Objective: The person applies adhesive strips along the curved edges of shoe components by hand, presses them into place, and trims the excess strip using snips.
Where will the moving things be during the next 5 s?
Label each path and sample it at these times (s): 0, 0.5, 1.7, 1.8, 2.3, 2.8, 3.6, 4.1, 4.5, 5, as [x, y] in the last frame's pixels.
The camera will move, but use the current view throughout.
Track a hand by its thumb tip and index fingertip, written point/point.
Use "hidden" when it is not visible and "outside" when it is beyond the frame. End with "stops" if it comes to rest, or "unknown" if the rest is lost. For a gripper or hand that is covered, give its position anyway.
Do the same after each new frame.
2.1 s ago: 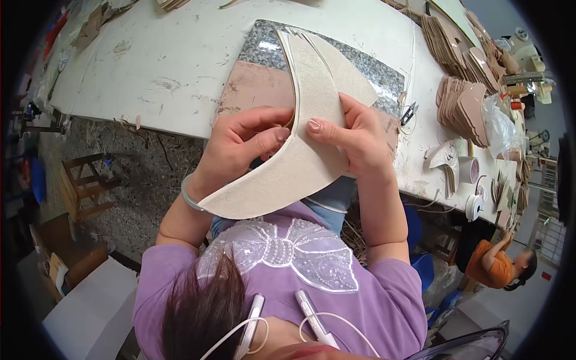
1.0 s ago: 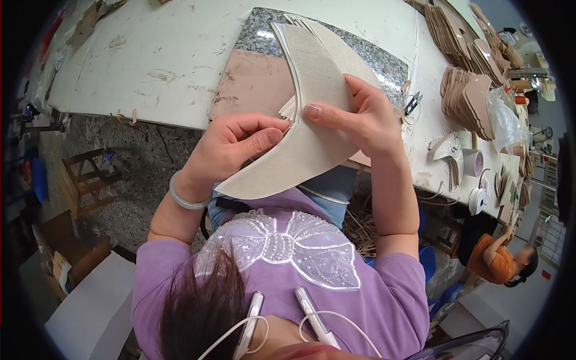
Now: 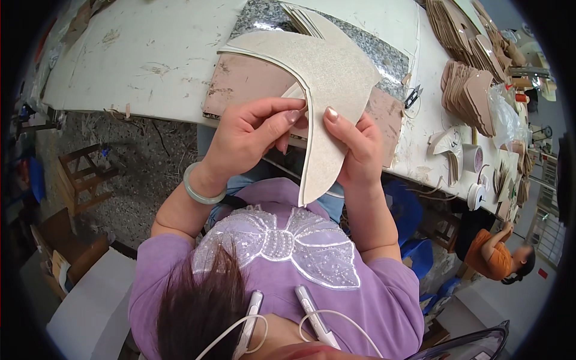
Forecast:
beige curved shoe piece: [335, 85] [333, 87] [357, 69] [361, 68] [379, 74] [363, 86] [362, 89] [361, 101] [384, 53] hidden
black thread snips: [413, 96] [413, 96] [413, 96] [413, 96] [413, 96] [421, 93] [312, 156] [339, 187] [441, 63] [327, 93]
thin tan adhesive strip: hidden hidden [287, 162] [286, 163] [298, 165] [304, 147] [303, 154] [315, 179] [304, 174] [262, 98]
left hand: [289, 117]/[302, 104] [290, 126]/[306, 119] [301, 123]/[320, 127] [299, 124]/[317, 126] [311, 139]/[320, 119] [300, 146]/[304, 137] [299, 155]/[287, 134] [324, 157]/[342, 137] [288, 149]/[302, 121] [199, 28]/[215, 20]
right hand: [332, 115]/[323, 101] [323, 109]/[322, 98] [339, 97]/[344, 88] [342, 97]/[347, 88] [381, 101]/[376, 94] [415, 90]/[422, 91] [318, 146]/[304, 162] [327, 193]/[325, 188] [409, 60]/[409, 54] [294, 88]/[292, 70]

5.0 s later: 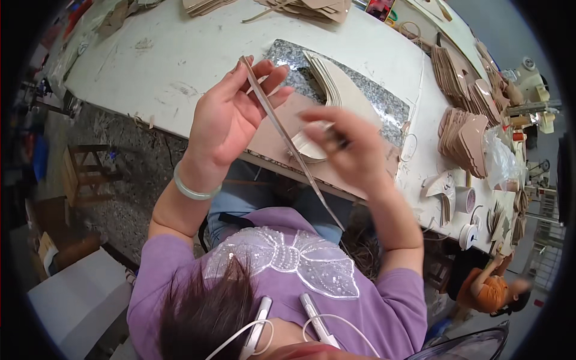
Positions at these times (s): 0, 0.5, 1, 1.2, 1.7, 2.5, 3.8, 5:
beige curved shoe piece: [355, 101] [355, 101] [355, 101] [355, 101] [355, 101] [355, 101] [353, 119] [306, 184]
black thread snips: [337, 138] [319, 142] [319, 172] [323, 170] [326, 180] hidden [345, 67] [362, 105]
thin tan adhesive strip: [284, 135] [298, 162] [277, 145] [296, 167] [303, 197] [282, 136] [216, 135] [245, 130]
left hand: [239, 65]/[254, 61] [260, 110]/[273, 104] [263, 143]/[275, 145] [264, 144]/[277, 145] [285, 172]/[288, 164] [195, 102]/[214, 88] [195, 94]/[233, 90] [252, 89]/[272, 76]
right hand: [311, 130]/[310, 115] [286, 137]/[293, 119] [306, 167]/[291, 147] [304, 162]/[298, 144] [310, 182]/[305, 165] [434, 199]/[427, 205] [330, 72]/[348, 65] [317, 96]/[309, 90]

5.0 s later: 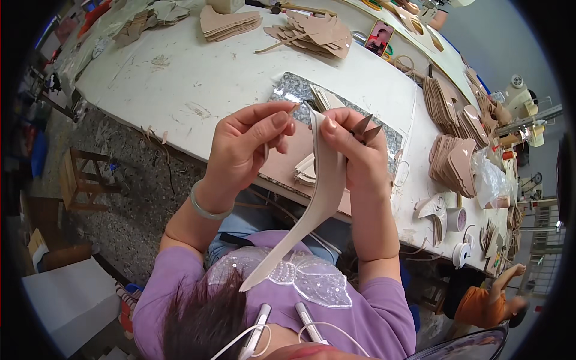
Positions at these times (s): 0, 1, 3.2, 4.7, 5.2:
beige curved shoe piece: [328, 184] [318, 198] [317, 204] [317, 198] [326, 164]
black thread snips: [363, 133] [360, 143] [354, 157] [348, 160] [361, 193]
thin tan adhesive strip: [266, 151] [307, 129] [301, 160] [302, 173] [301, 176]
left hand: [275, 117]/[290, 108] [298, 141]/[306, 122] [292, 162]/[302, 151] [300, 185]/[304, 177] [298, 165]/[307, 159]
right hand: [327, 126]/[319, 122] [328, 126]/[322, 129] [325, 156]/[322, 149] [318, 159]/[323, 149] [338, 182]/[335, 171]

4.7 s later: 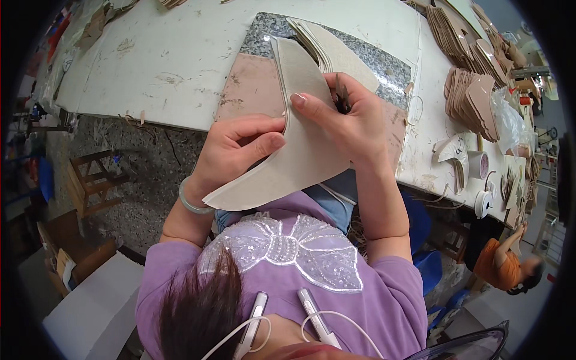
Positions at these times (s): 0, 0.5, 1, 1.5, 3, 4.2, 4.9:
beige curved shoe piece: [312, 148] [319, 106] [323, 102] [320, 98] [328, 93] [329, 88] [358, 77]
black thread snips: [342, 97] [365, 138] [372, 131] [369, 130] [359, 127] [357, 123] [379, 126]
thin tan adhesive strip: [284, 121] [285, 125] [277, 149] [274, 153] hidden hidden [292, 175]
left hand: [283, 137]/[289, 125] [277, 113]/[290, 103] [280, 121]/[293, 110] [279, 122]/[289, 110] [284, 141]/[297, 121] [286, 145]/[303, 125] [290, 158]/[310, 143]
right hand: [300, 101]/[308, 87] [333, 127]/[329, 113] [335, 113]/[333, 102] [329, 110]/[332, 100] [325, 120]/[323, 111] [324, 114]/[326, 102] [346, 107]/[355, 96]

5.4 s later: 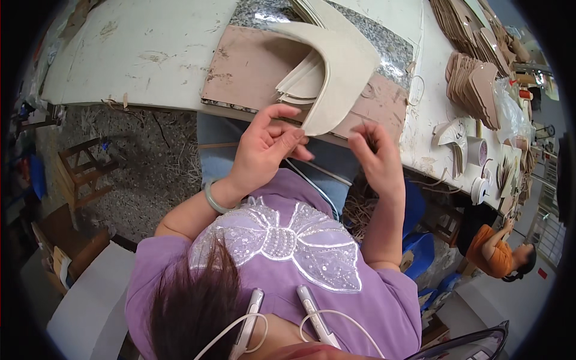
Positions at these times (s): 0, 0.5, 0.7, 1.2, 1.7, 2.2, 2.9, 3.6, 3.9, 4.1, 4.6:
beige curved shoe piece: [347, 58] [346, 67] [345, 66] [349, 69] [346, 74] [355, 98] [359, 111] [349, 117] [339, 145] [346, 141] [338, 98]
black thread snips: [369, 142] [304, 145] [303, 149] [307, 156] [345, 151] [386, 147] [395, 149] [415, 129] [384, 125] [392, 119] [401, 119]
thin tan adhesive strip: [299, 137] [292, 146] [297, 150] [246, 126] [307, 143] [296, 135] [316, 155] [305, 147] [297, 142] [303, 151] [324, 166]
left hand: [297, 134]/[301, 120] [287, 142]/[268, 124] [289, 146]/[268, 126] [230, 103]/[276, 117] [305, 128]/[310, 112] [307, 111]/[328, 109] [328, 120]/[333, 116] [330, 118]/[330, 119] [319, 106]/[321, 110] [321, 134]/[315, 139] [307, 133]/[309, 122]
right hand: [352, 134]/[353, 132] [318, 148]/[303, 157] [312, 149]/[298, 157] [314, 156]/[304, 160] [338, 171]/[339, 161] [357, 138]/[361, 120] [345, 147]/[351, 119] [384, 117]/[384, 95] [348, 126]/[349, 120] [353, 120]/[353, 116] [363, 117]/[362, 104]

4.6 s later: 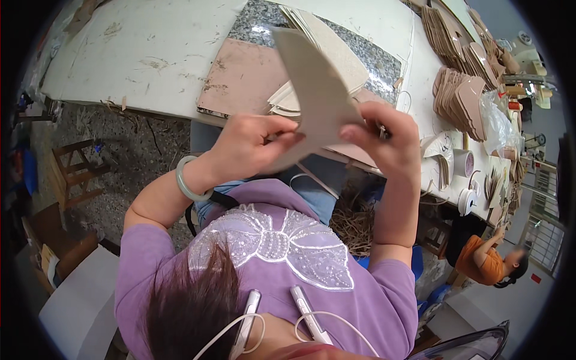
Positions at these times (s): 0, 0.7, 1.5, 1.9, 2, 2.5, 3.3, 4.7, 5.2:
beige curved shoe piece: [326, 112] [417, 46] hidden hidden hidden hidden hidden hidden hidden
beige curved shoe piece: [346, 65] [346, 65] [346, 65] [346, 65] [346, 65] [347, 61] [291, 132] [305, 132] [304, 130]
black thread snips: [383, 131] [476, 60] [293, 102] [277, 101] [302, 64] [344, 14] [333, 31] [352, 41] [336, 59]
thin tan adhesive strip: [311, 175] [213, 158] [264, 90] [257, 117] [236, 124] [231, 117] [263, 31] [308, 189] [309, 187]
left hand: [295, 144]/[297, 133] [132, 97]/[144, 98] [191, 30]/[234, 31] [198, 72]/[216, 54] [177, 69]/[192, 49] [197, 47]/[207, 30] [251, 45]/[258, 18] [279, 82]/[295, 71] [280, 77]/[290, 78]
right hand: [347, 129]/[347, 118] [453, 43]/[450, 35] [260, 108]/[252, 108] [250, 116]/[247, 110] [275, 65]/[278, 50] [313, 18]/[326, 12] [288, 23]/[286, 40] [312, 27]/[317, 44] [296, 59]/[305, 58]

